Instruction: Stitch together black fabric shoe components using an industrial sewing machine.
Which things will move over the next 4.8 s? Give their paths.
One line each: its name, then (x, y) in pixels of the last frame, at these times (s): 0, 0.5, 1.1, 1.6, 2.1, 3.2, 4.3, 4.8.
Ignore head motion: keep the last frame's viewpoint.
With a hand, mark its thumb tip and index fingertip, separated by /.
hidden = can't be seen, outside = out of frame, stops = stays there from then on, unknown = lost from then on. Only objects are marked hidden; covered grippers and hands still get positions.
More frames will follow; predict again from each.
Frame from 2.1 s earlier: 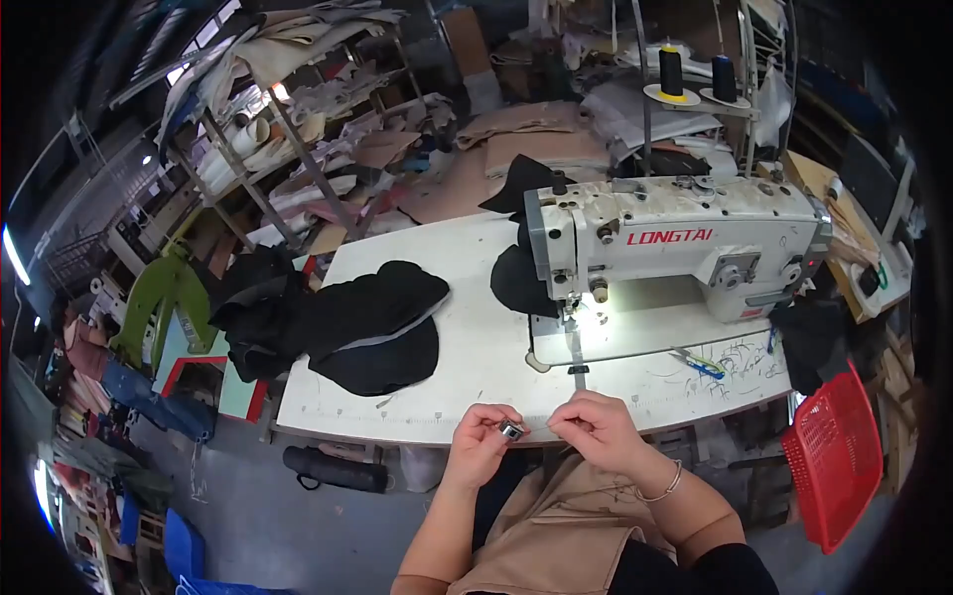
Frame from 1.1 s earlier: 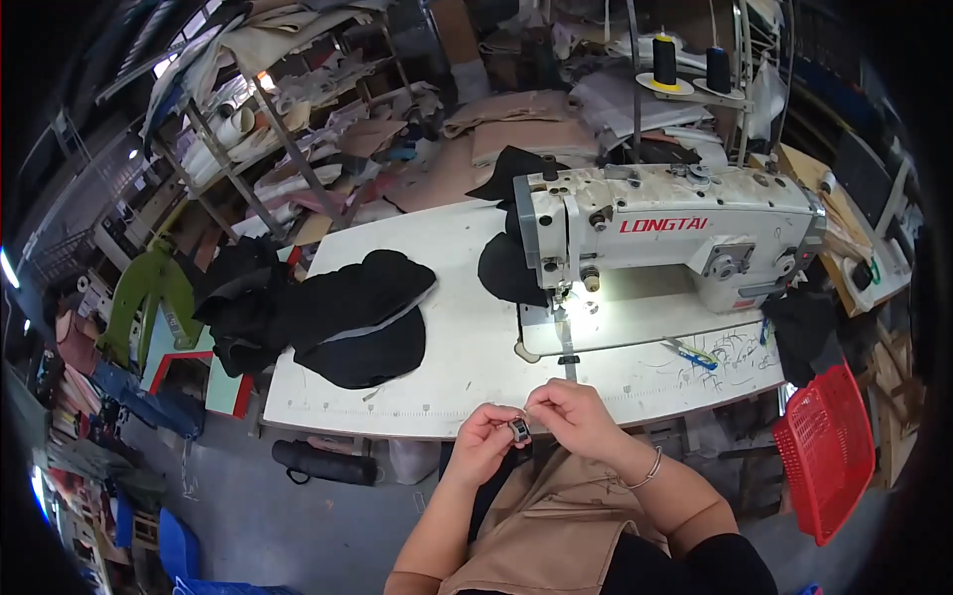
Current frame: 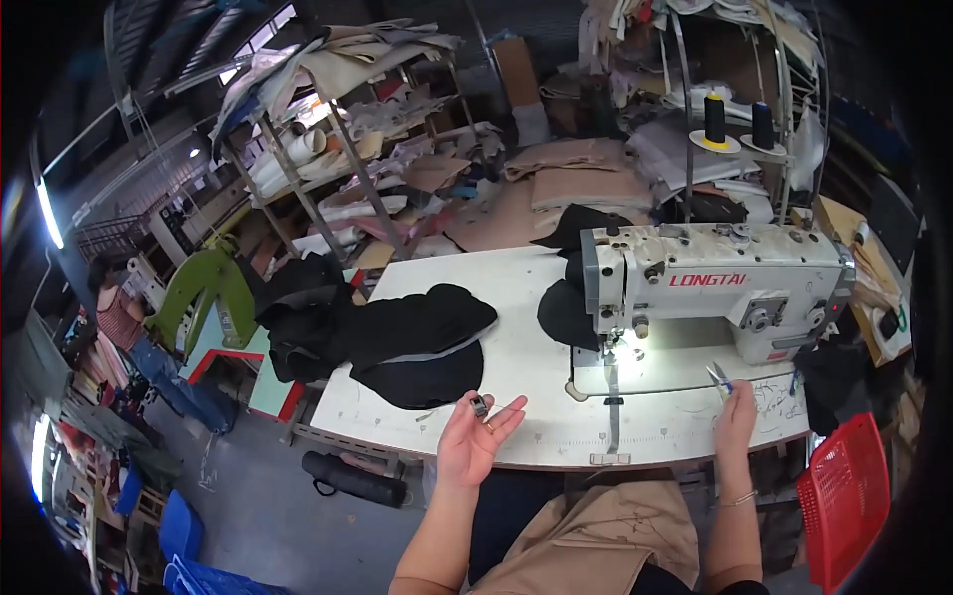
small metal bobbin case: (478, 405) (457, 421) (473, 469) (516, 502) (521, 490) hidden hidden hidden
blue and yellow thread snips: (721, 382) (505, 420) (586, 446) (725, 436) (707, 429) (739, 434) stops
left hand: (469, 405)/(478, 395) (444, 423)/(449, 407) (455, 472)/(461, 453) (508, 508)/(508, 487) (517, 491)/(523, 476) (590, 476)/(599, 462) (604, 493)/(611, 479) (560, 500)/(567, 488)
right hand: (729, 394)/(729, 381) (515, 430)/(516, 407) (568, 439)/(565, 441) (716, 423)/(709, 425) (705, 411)/(703, 410) (746, 419)/(744, 423) stops

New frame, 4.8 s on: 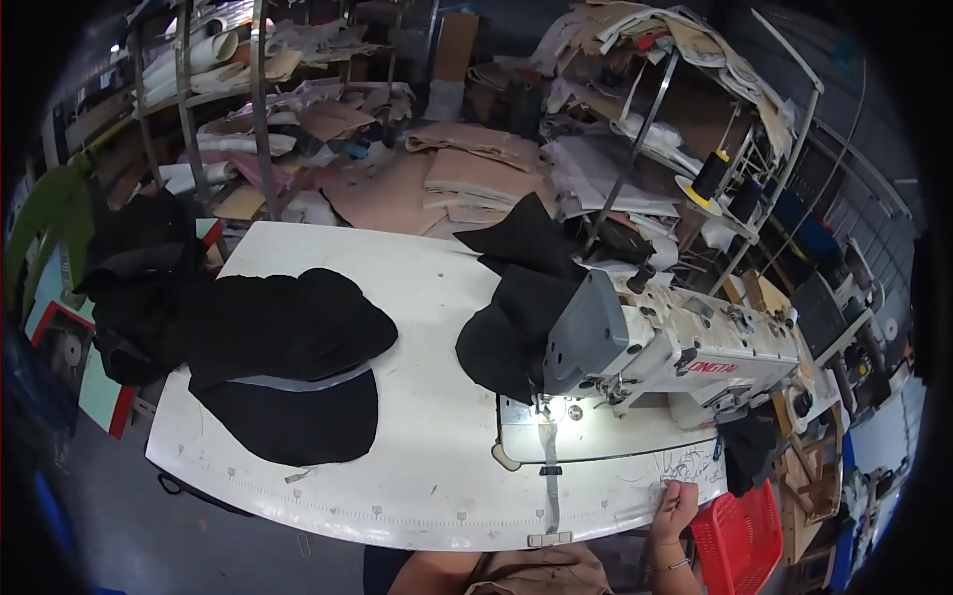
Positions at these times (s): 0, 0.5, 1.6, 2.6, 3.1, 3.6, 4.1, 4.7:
blue and yellow thread snips: (670, 503) (671, 504) (660, 482) (675, 459) stops
black fabric shoe piece: (499, 348) (499, 348) (499, 348) (516, 341) (515, 342) (516, 347) (512, 381) (513, 383)
left hand: (449, 542)/(454, 527) (448, 546)/(453, 532) (475, 577)/(479, 567) (497, 356)/(503, 317) (502, 361)/(498, 305) (507, 366)/(510, 323) (495, 381)/(483, 339) (490, 379)/(479, 340)
right hand: (675, 482)/(669, 486) (676, 483)/(669, 488) (641, 480)/(650, 470) (563, 381)/(565, 374) (562, 393)/(567, 383) (554, 390)/(562, 390) (550, 512)/(562, 514) (518, 571)/(514, 574)

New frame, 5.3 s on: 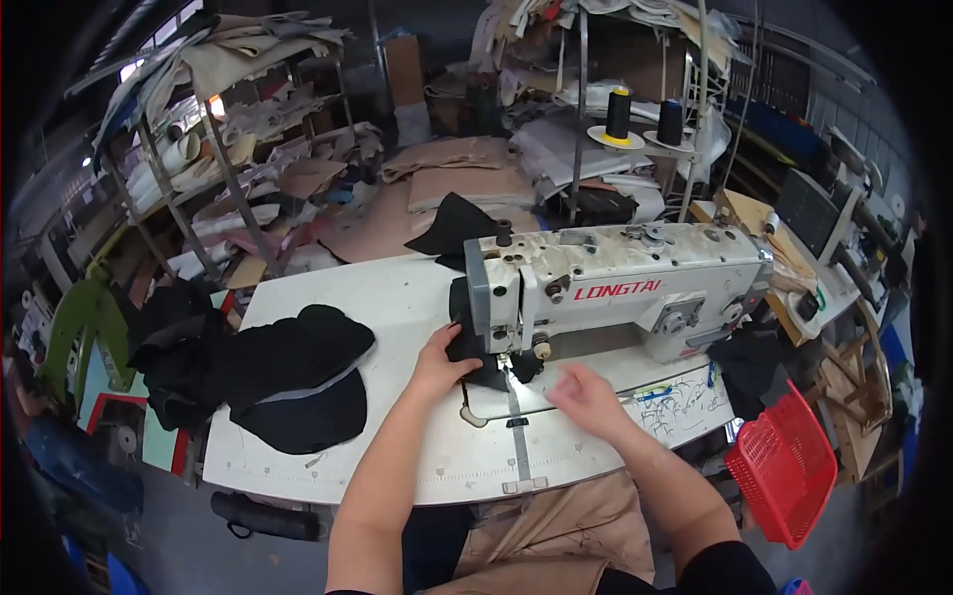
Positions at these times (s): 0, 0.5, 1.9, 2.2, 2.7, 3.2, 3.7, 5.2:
black fabric shoe piece: (484, 357) (507, 381) (508, 376) (508, 376) (508, 376) (508, 376) (503, 383) (499, 381)
left hand: (475, 365)/(459, 329) (479, 390)/(467, 348) (517, 473)/(529, 469) (476, 472)/(481, 465) (526, 534)/(518, 533) (489, 462)/(486, 447) (458, 364)/(452, 327) (476, 408)/(475, 378)
right hand: (549, 391)/(558, 382) (544, 388)/(551, 393) (764, 291)/(759, 295) (618, 504)/(616, 495) (526, 531)/(535, 530) (533, 537)/(541, 540) (568, 389)/(571, 369) (601, 398)/(598, 381)

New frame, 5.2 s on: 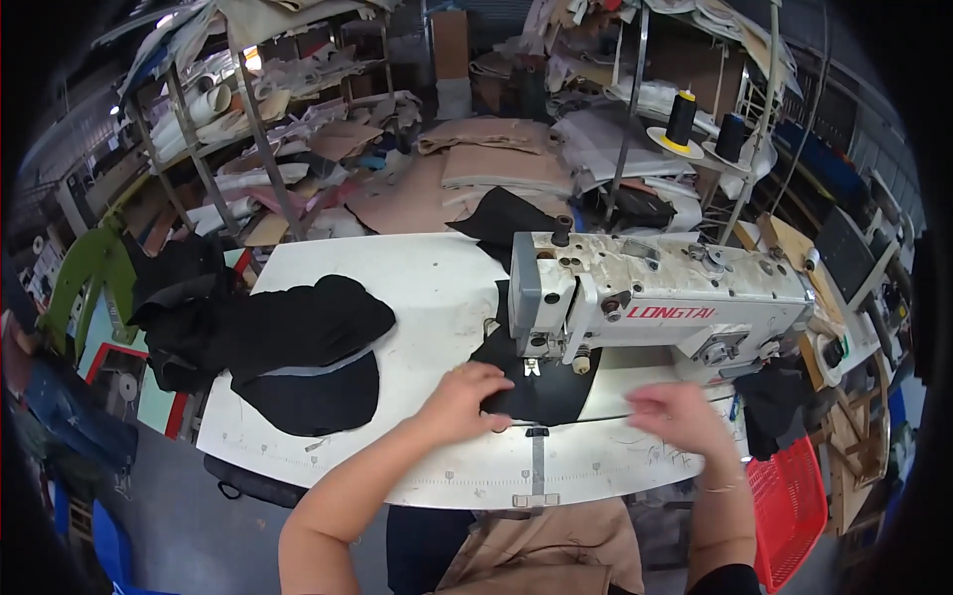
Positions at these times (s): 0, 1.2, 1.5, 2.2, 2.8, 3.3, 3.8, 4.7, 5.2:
black fabric shoe piece: (536, 387) (555, 383) (549, 381) stops
sewing machine handwheel: (806, 303) (824, 307) stops
left hand: (502, 407)/(507, 375) (523, 410)/(539, 400) (519, 412)/(533, 403) (517, 406)/(533, 399) (516, 410)/(532, 403) (519, 409)/(534, 403) (515, 411)/(530, 405) (515, 409)/(522, 408) (509, 406)/(531, 393)
right hand: (636, 420)/(634, 400) (825, 303)/(823, 293) (825, 296)/(817, 290) (821, 291)/(812, 289) (822, 290)/(814, 285) (826, 326)/(818, 317) (808, 324)/(813, 310) (821, 282)/(811, 283) (824, 305)/(817, 298)

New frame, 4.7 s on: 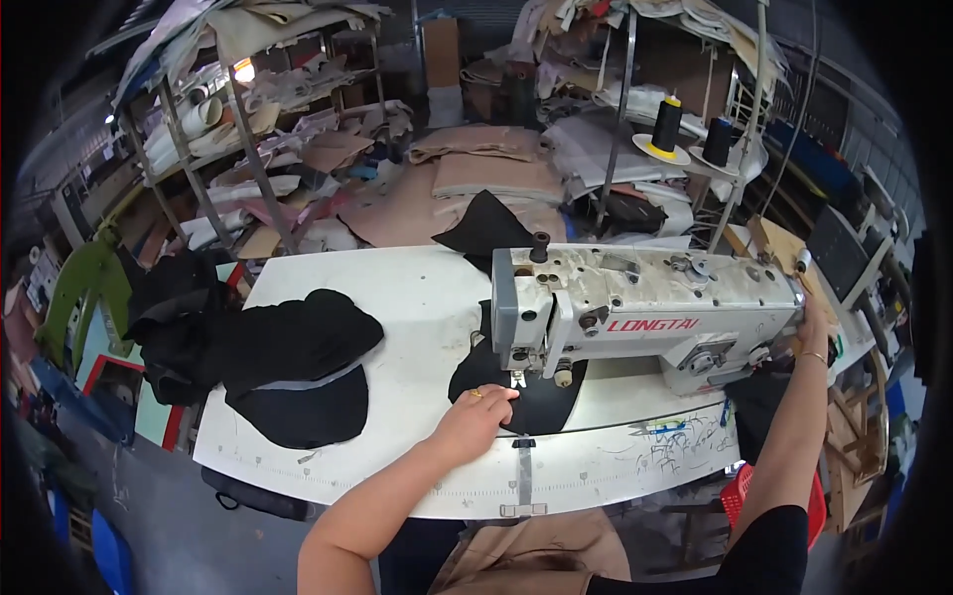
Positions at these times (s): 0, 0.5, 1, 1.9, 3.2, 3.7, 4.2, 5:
blue and yellow thread snips: (663, 427) (663, 427) (663, 427) (663, 427) hidden hidden hidden (555, 397)
black fabric shoe piece: (520, 391) (521, 388) (516, 390) (521, 391) (504, 374) (502, 374) (504, 370) (509, 385)
left hand: (493, 420)/(500, 419) (488, 417)/(508, 404) (488, 418)/(506, 408) (489, 426)/(514, 405) (498, 425)/(516, 411) stops
right hand: (800, 277)/(790, 280) (804, 301)/(796, 293) (793, 274)/(786, 276) (806, 311)/(797, 301) (531, 397)/(535, 393) (531, 400)/(536, 395) (533, 401)/(536, 392) (566, 411)/(571, 393)

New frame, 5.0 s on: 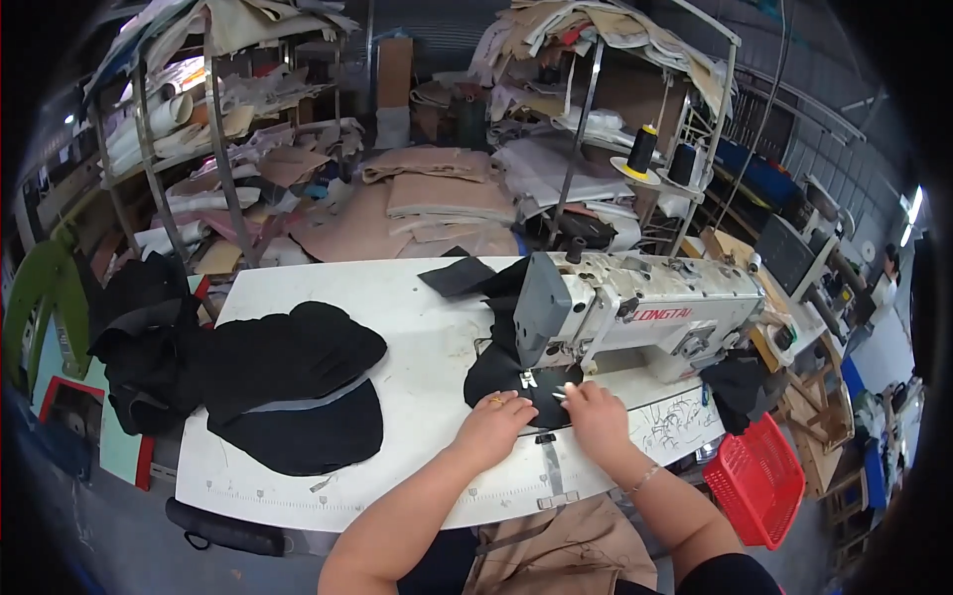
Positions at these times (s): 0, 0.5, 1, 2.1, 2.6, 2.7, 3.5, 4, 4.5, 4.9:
blue and yellow thread snips: (563, 394) (639, 388) stops
black fabric shoe piece: (515, 388) (511, 382) (517, 390) (506, 382) (508, 384) (506, 383) (500, 373) (495, 365) (489, 356) (484, 348)
left hand: (512, 425)/(532, 412) (510, 404)/(516, 396) (504, 424)/(519, 411) (502, 420)/(516, 408) (501, 430)/(518, 415) (500, 429)/(518, 413) (504, 419)/(519, 408) (502, 416)/(513, 405) (500, 413)/(511, 402) (497, 403)/(508, 393)
right hand: (570, 408)/(574, 390) (561, 418)/(541, 402) (555, 426)/(544, 416) (555, 416)/(545, 408) (559, 425)/(544, 417) (557, 424)/(543, 416) (556, 416)/(545, 408) (555, 414)/(543, 407) (556, 411)/(544, 404) (555, 405)/(538, 395)

